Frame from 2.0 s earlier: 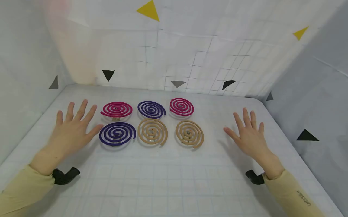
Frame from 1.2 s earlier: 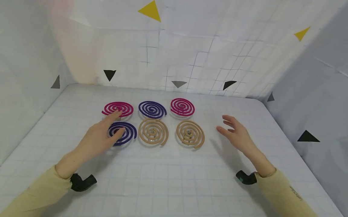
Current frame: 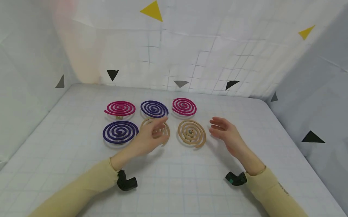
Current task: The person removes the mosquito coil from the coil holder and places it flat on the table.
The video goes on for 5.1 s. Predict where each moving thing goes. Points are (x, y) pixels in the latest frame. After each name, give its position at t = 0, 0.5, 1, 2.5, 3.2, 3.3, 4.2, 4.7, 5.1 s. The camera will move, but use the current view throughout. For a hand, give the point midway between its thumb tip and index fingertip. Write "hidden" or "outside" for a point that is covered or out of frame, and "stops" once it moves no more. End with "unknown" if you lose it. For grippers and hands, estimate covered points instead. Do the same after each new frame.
tan mosquito coil: (192, 133) (192, 133) (192, 133) (191, 132) (193, 131) (193, 131) (196, 124) (201, 118) (201, 115)
left hand: (171, 127) (184, 126) (186, 126) (186, 128) (186, 128) (186, 128) (188, 122) (192, 117) (193, 113)
right hand: (216, 124) (212, 126) (211, 127) (209, 130) (210, 129) (210, 129) (215, 125) (219, 119) (219, 116)

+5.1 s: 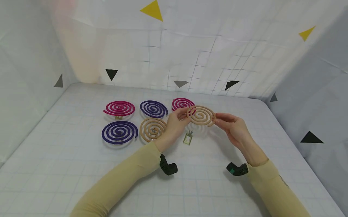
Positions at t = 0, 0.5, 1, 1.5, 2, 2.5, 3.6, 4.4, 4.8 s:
tan mosquito coil: (201, 116) (206, 109) (213, 101) (216, 99) (219, 102) (218, 106) stops
left hand: (193, 113) (199, 108) (206, 100) (209, 99) (212, 101) (211, 106) (212, 108) (213, 109) (214, 109)
right hand: (219, 117) (223, 110) (229, 101) (232, 98) (235, 102) (235, 106) (236, 110) (235, 109) (232, 108)

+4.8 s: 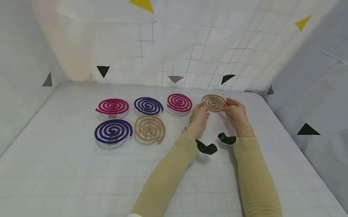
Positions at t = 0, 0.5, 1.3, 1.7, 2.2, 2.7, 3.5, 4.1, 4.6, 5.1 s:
left hand: (211, 105) (211, 105) (211, 105) (213, 108) (211, 111) (199, 110) (183, 101) (176, 100) (175, 101) (174, 103)
right hand: (228, 103) (229, 103) (229, 103) (232, 101) (222, 94) (213, 93) (207, 96) (202, 100) (200, 104) (196, 107)

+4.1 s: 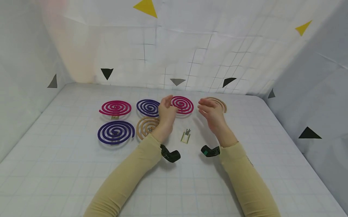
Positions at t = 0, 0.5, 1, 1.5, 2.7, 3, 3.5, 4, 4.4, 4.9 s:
right hand: (204, 103) (201, 106) (198, 109) (197, 110) (197, 109) (197, 108) (197, 108) (198, 107) stops

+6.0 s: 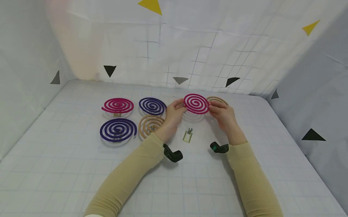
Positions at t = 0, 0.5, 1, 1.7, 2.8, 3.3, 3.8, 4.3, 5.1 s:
pink mosquito coil: (196, 104) (204, 105) (210, 107) (220, 111) (222, 118) (223, 121) (226, 123) stops
left hand: (189, 104) (196, 106) (202, 106) (213, 109) (217, 117) (218, 120) stops
right hand: (214, 104) (222, 103) (226, 106) (237, 110) (239, 117) stops

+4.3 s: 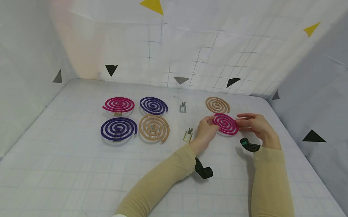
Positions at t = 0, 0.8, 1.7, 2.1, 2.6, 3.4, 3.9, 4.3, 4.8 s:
pink mosquito coil: (226, 124) (224, 125) (221, 121) (220, 118) stops
left hand: (221, 123) (220, 121) (216, 117) stops
right hand: (241, 117) (240, 117) (239, 114) (238, 113) (237, 112) (238, 112) (237, 112) (236, 112) (238, 106)

